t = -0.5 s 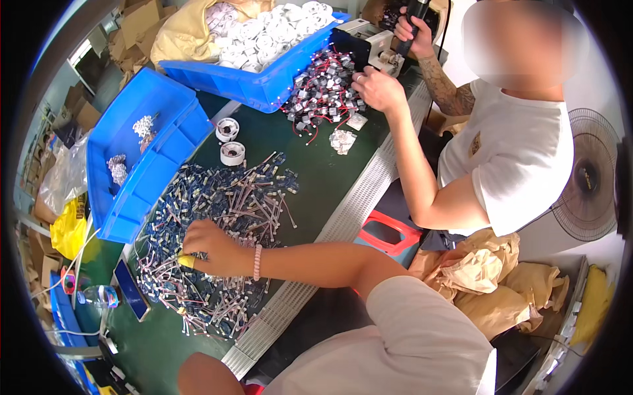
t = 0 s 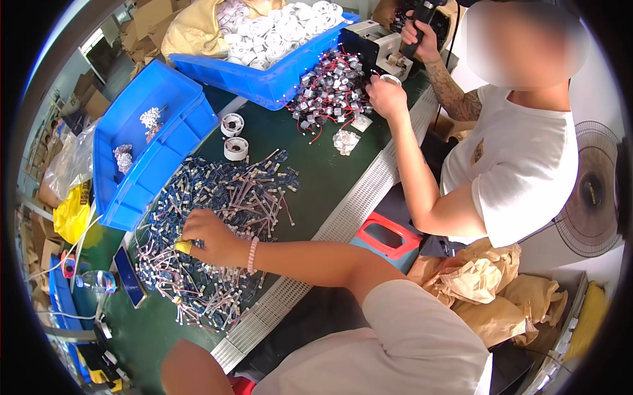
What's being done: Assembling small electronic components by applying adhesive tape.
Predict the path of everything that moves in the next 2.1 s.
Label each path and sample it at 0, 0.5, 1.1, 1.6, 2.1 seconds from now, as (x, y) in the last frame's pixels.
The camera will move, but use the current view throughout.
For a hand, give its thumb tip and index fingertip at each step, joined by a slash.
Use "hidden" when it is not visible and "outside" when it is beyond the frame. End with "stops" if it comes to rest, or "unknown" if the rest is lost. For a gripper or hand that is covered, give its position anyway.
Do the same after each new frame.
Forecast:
right hand: (184, 250)/(185, 244) (179, 249)/(186, 246) (177, 256)/(183, 250) (188, 248)/(187, 240) (192, 240)/(179, 213)

